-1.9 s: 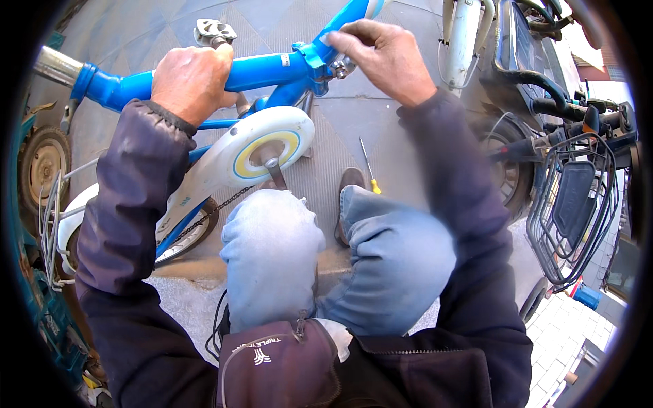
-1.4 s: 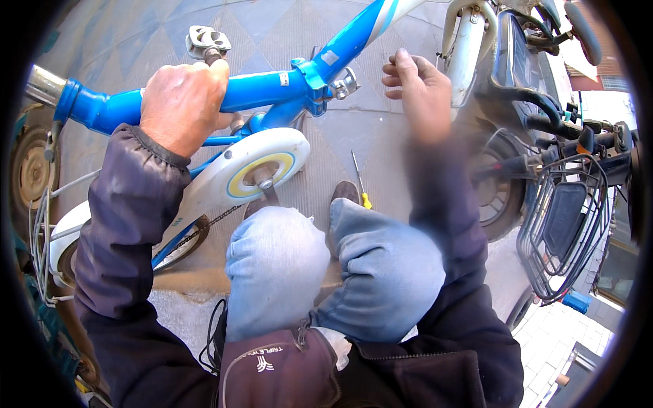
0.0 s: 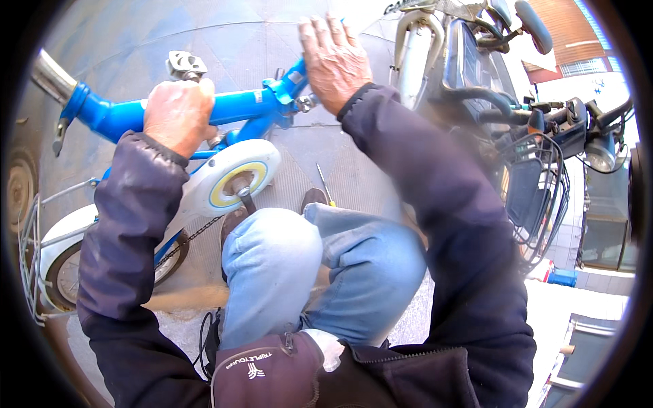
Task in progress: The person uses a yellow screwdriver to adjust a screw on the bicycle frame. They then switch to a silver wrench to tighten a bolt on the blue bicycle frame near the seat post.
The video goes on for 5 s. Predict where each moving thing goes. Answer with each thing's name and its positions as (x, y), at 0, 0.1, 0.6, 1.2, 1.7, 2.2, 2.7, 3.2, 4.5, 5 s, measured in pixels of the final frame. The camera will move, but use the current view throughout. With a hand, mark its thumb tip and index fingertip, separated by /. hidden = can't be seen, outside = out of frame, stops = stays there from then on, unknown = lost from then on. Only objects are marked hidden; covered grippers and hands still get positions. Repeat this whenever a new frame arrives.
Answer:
silver metal latch lever: (308, 101) (309, 101) (313, 102) (304, 104) (293, 107) (285, 107) (288, 109) (288, 108) (282, 107) (289, 105)
blue folding bicycle: (243, 106) (241, 106) (237, 109) (229, 110) (228, 109) (219, 110) (213, 111) (211, 111) (202, 108) (202, 108)
left hand: (207, 123)/(199, 102) (203, 125)/(197, 105) (203, 125)/(191, 103) (195, 125)/(191, 98) (201, 125)/(191, 98) (192, 129)/(180, 108) (191, 131)/(176, 111) (190, 133)/(176, 109) (261, 126)/(294, 79) (314, 109)/(344, 83)
right hand: (305, 48)/(299, 21) (298, 45)/(296, 16) (324, 109)/(332, 82) (318, 97)/(320, 91) (300, 102)/(300, 91) (296, 104)/(304, 103) (295, 115)/(302, 96) (287, 113)/(307, 106) (334, 69)/(324, 95) (326, 68)/(311, 72)

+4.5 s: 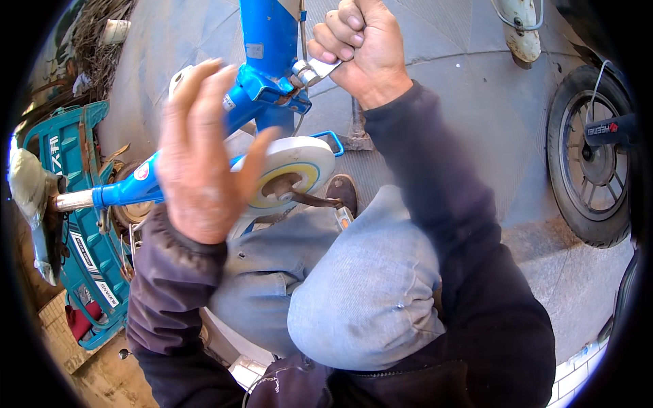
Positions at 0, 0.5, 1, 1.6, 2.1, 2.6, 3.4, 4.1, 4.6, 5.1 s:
silver metal latch lever: (318, 68) (328, 62) (337, 55) (318, 69) (325, 63) (349, 52) (350, 64) (351, 65) (352, 66) (339, 68)
blue folding bicycle: (237, 107) (237, 107) (237, 107) (262, 122) (215, 121) (271, 120) (281, 131) (274, 141) (269, 150) (297, 95)
left hand: (255, 130)/(231, 68) (355, 58)/(369, 4) (298, 64)/outside (316, 104)/(273, 35) (327, 82)/(260, 21) (309, 86)/(276, 36) (303, 103)/(285, 52) (303, 102)/(277, 62) (301, 104)/(280, 43) (295, 113)/(273, 52)
right hand: outside/(364, 30) outside/(339, 3) outside/(352, 22) outside/(363, 35) outside/(363, 25) outside/(354, 13) (356, 103)/(364, 70) (366, 106)/(376, 80) (362, 101)/(370, 77) (330, 77)/(339, 61)

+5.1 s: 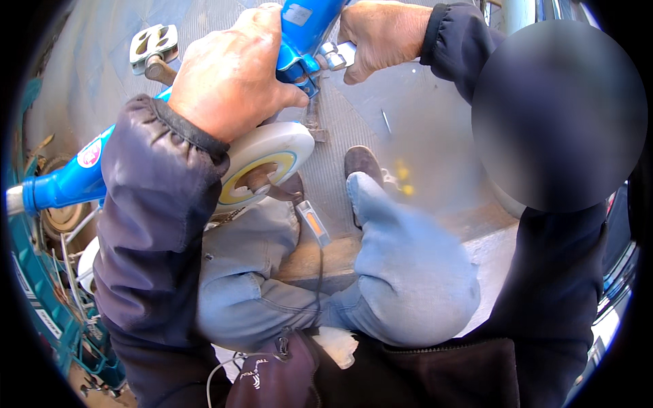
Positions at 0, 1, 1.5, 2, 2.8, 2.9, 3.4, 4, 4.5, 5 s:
silver metal latch lever: (339, 55) (338, 58) (348, 56) (355, 55) (358, 56) (361, 54) (366, 52) (357, 45) (356, 45) (352, 51)
blue folding bicycle: (286, 73) (258, 71) (262, 68) (273, 67) (290, 69) (286, 69) (284, 69) (225, 80) (225, 80) (246, 75)
left hand: (288, 92)/(285, 20) (315, 90)/(273, 32) (312, 74)/(271, 36) (310, 71)/(273, 33) (332, 77)/(301, 30) (325, 77)/(303, 18) (301, 87)/(287, 4) (193, 15)/outside (240, 28)/outside (249, 100)/(233, 52)
right hand: (328, 62)/(339, 48) (347, 61)/(359, 50) (357, 62)/(364, 45) (364, 62)/(361, 38) (364, 74)/(354, 32) (366, 72)/(359, 25) (403, 47)/(375, 36) (385, 22)/(363, 41) (397, 16)/(372, 39) outside/(381, 32)

